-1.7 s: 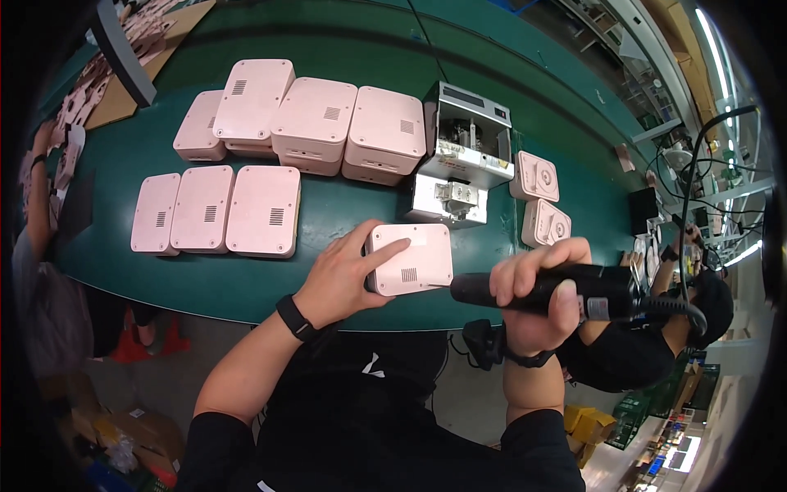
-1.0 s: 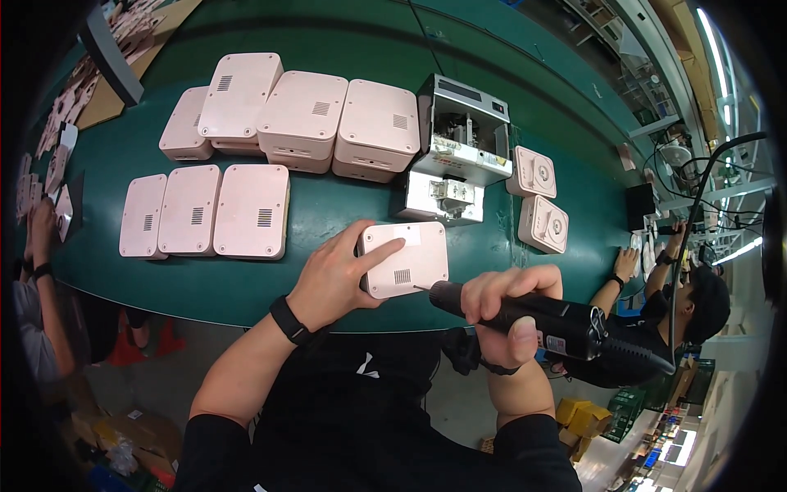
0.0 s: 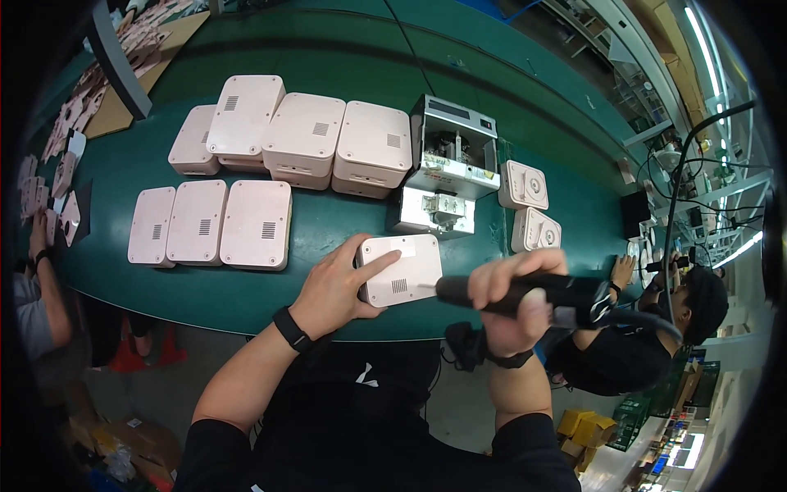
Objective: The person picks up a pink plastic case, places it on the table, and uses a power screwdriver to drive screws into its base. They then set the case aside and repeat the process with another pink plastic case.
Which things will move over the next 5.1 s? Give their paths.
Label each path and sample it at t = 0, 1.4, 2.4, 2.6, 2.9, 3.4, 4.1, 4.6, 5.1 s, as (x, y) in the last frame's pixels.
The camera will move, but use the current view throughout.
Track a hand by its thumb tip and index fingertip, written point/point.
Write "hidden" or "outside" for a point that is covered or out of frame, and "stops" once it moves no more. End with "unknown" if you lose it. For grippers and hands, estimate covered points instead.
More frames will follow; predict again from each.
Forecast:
black power screwdriver: (529, 295) (460, 326) (554, 399) (557, 422) (559, 418) (540, 369) (514, 292) (541, 197) (553, 257)
pink plastic case: (401, 269) (386, 266) (450, 303) (504, 312) (545, 253) (552, 235) stops
pink plastic case: (256, 224) (256, 224) (256, 224) (256, 224) (256, 224) (256, 224) (401, 292) (407, 287) (406, 287)
left hand: (377, 306)/(398, 256) (390, 300)/(409, 251) (416, 303)/(413, 268) (459, 273)/(449, 308) (517, 231)/(510, 260) (379, 281)/(377, 235) (389, 332)/(420, 311) (385, 322)/(403, 265) (383, 319)/(401, 265)
right hand: (531, 296)/(524, 263) (446, 350)/(461, 293) (559, 427)/(556, 381) (555, 451)/(556, 412) (559, 437)/(558, 404) (549, 384)/(545, 351) (503, 274)/(517, 265) (535, 170)/(535, 166) (549, 237)/(547, 227)

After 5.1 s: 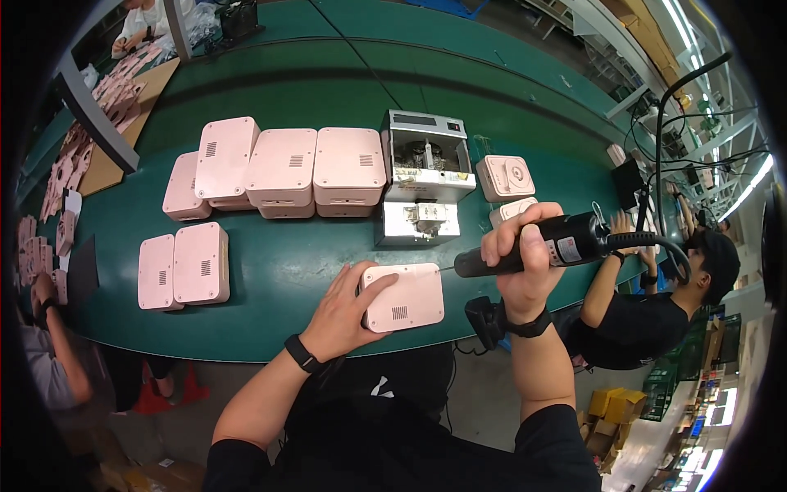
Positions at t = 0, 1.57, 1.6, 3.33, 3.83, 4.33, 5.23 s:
black power screwdriver: (535, 247) (512, 251) (514, 249) (495, 222) (515, 208) (500, 231) (469, 240)
pink plastic case: (403, 296) (404, 296) (404, 295) (408, 284) (416, 285) stops
left hand: (387, 330)/(395, 277) (387, 329)/(394, 275) (387, 328)/(395, 274) (395, 315)/(402, 263) (402, 316)/(411, 264) (411, 314)/(418, 267) (410, 311)/(418, 270)
right hand: (527, 228)/(525, 218) (497, 237)/(503, 225) (499, 233)/(504, 221) (476, 214)/(476, 200) (509, 179)/(508, 169) (487, 212)/(483, 198) (437, 234)/(448, 212)

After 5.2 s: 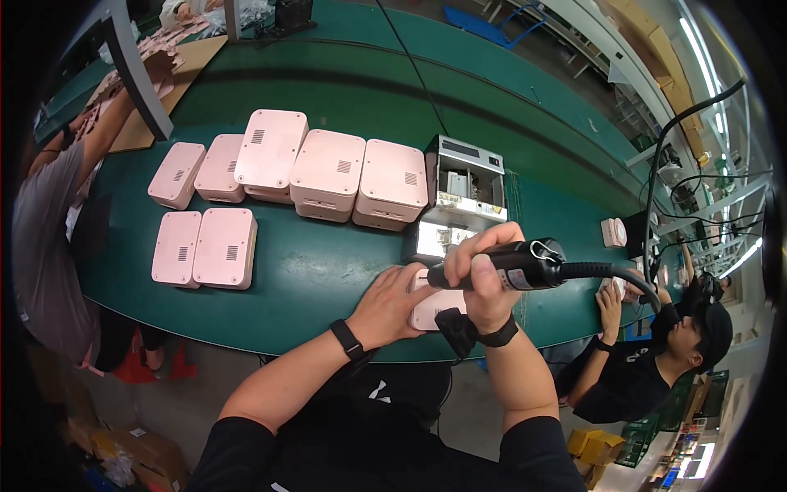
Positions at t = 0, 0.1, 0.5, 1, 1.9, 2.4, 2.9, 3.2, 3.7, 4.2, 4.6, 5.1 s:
black power screwdriver: (502, 268) (499, 268) (543, 237) (541, 308) (528, 295) (556, 262) (538, 281) (524, 319) (506, 335) (542, 251) (516, 315) (462, 338)
pink plastic case: (438, 304) (436, 304) (411, 293) (405, 293) (396, 293) (409, 292) (412, 292) (413, 293) (415, 290) (418, 292) (413, 291) (408, 285)
left hand: (424, 325)/(439, 288) (421, 325)/(438, 285) (388, 320)/(405, 272) unknown
right hand: (477, 259)/(486, 240) (479, 257)/(487, 239) (542, 213)/(543, 206) (544, 298)/(540, 280) (544, 290)/(534, 269) (577, 245)/(568, 228) (552, 261)/(537, 247) (534, 319)/(524, 292) (492, 343)/(497, 310) (553, 232)/(548, 219) (526, 312)/(517, 282) (431, 358)/(449, 313)

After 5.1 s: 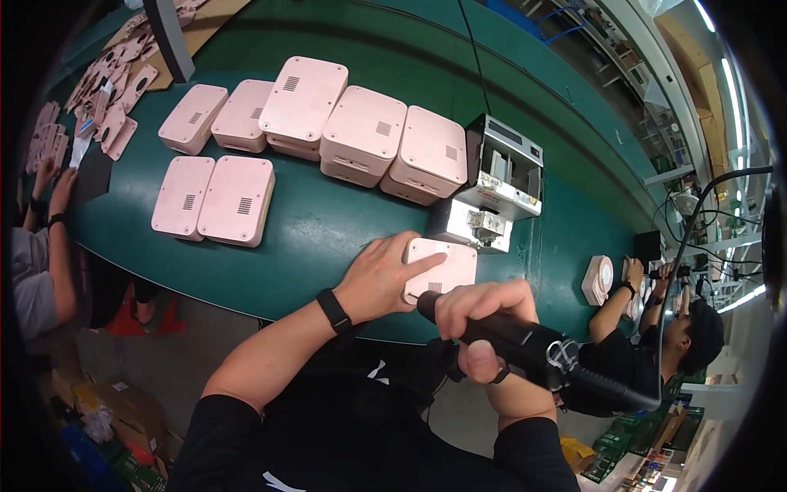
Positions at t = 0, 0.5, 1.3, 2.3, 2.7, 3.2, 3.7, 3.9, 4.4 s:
black power screwdriver: (502, 337) (491, 332) (547, 448) (490, 305) (379, 275) (324, 249) (328, 272) (345, 270) (444, 281)
pink plastic case: (440, 271) (443, 282) (554, 314) (601, 261) (571, 262) (584, 325) (535, 294) (526, 338) (481, 323)
left hand: (419, 300)/(444, 257) (425, 301)/(448, 261) (508, 303)/(496, 302) (469, 357)/(471, 342) (394, 355)/(389, 337) (349, 339)/(338, 310) (350, 353)/(346, 327) (364, 352)/(360, 331) (437, 355)/(426, 324)
right hand: (469, 355)/(489, 308) (461, 341)/(477, 307) (523, 466)/(529, 436) (558, 289)/(565, 257) (558, 280)/(581, 251) (563, 329)/(586, 328) (512, 319)/(557, 282) (493, 346)/(547, 312) (449, 333)/(504, 320)

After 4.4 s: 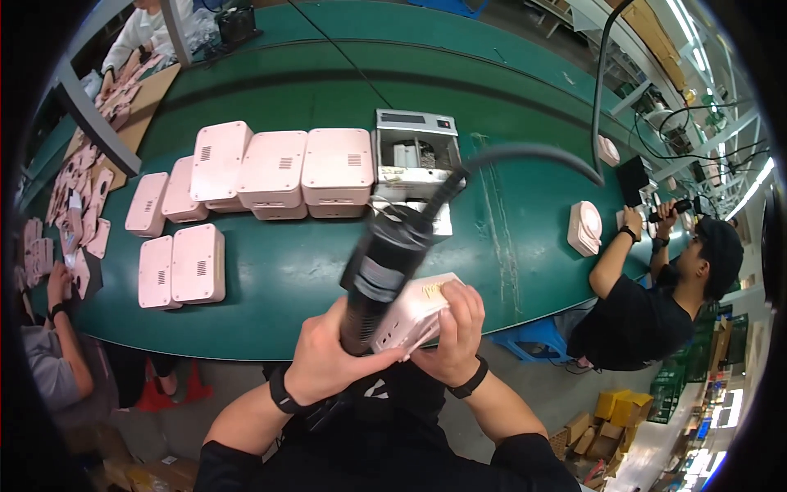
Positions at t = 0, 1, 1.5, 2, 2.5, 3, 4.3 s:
black power screwdriver: (375, 283) (465, 398) (453, 362) (389, 339) (383, 363) (544, 353) (476, 308)
pink plastic case: (416, 315) (342, 297) (343, 285) (336, 288) (333, 288) (339, 313) (521, 221)
left hand: (390, 356)/(369, 329) (390, 415)/(391, 373) (358, 334)/(357, 299) stops
right hand: (407, 332)/(443, 305) (440, 444)/(432, 385) (469, 435)/(467, 324) (375, 353)/(393, 307) (366, 401)/(383, 341) (612, 377)/(590, 330) (467, 294)/(477, 277)

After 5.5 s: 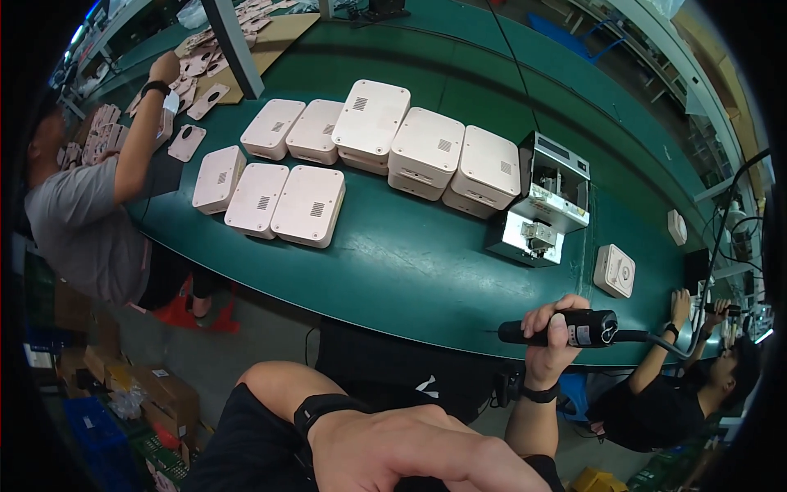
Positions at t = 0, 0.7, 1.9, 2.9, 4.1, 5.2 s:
black power screwdriver: (559, 330) (559, 328) (640, 260) (588, 261) (614, 270) (578, 251)
pink plastic case: (309, 205) (309, 205) (455, 290) (472, 294) (475, 292) (486, 292)
left hand: outside (403, 261)/(412, 209) (430, 333)/(454, 310) (451, 323)/(478, 281) (457, 321)/(483, 280) (467, 321)/(489, 280)
right hand: (558, 317)/(563, 303) (554, 318)/(560, 303) (654, 241)/(646, 231) (596, 243)/(590, 236) (628, 251)/(619, 245) (574, 242)/(566, 220)

